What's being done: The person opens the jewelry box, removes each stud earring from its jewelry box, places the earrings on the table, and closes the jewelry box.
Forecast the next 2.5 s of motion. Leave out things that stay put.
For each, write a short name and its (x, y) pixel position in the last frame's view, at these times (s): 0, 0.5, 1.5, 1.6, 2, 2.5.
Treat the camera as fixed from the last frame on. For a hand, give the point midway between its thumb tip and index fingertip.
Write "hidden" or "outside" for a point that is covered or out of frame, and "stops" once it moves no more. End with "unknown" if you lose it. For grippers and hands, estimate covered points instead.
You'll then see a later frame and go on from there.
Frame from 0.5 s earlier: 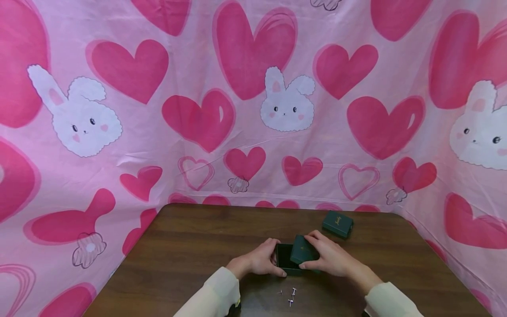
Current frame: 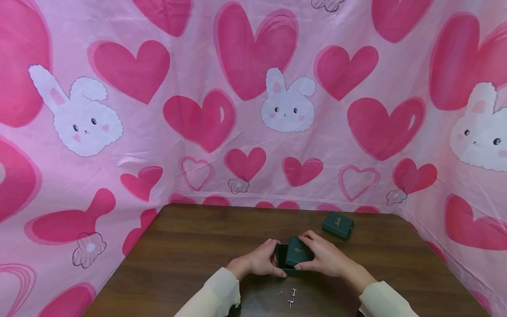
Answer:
dark green jewelry box lid: (299, 252) (293, 253) (289, 255) stops
right hand: (297, 255) (291, 256) (286, 260) stops

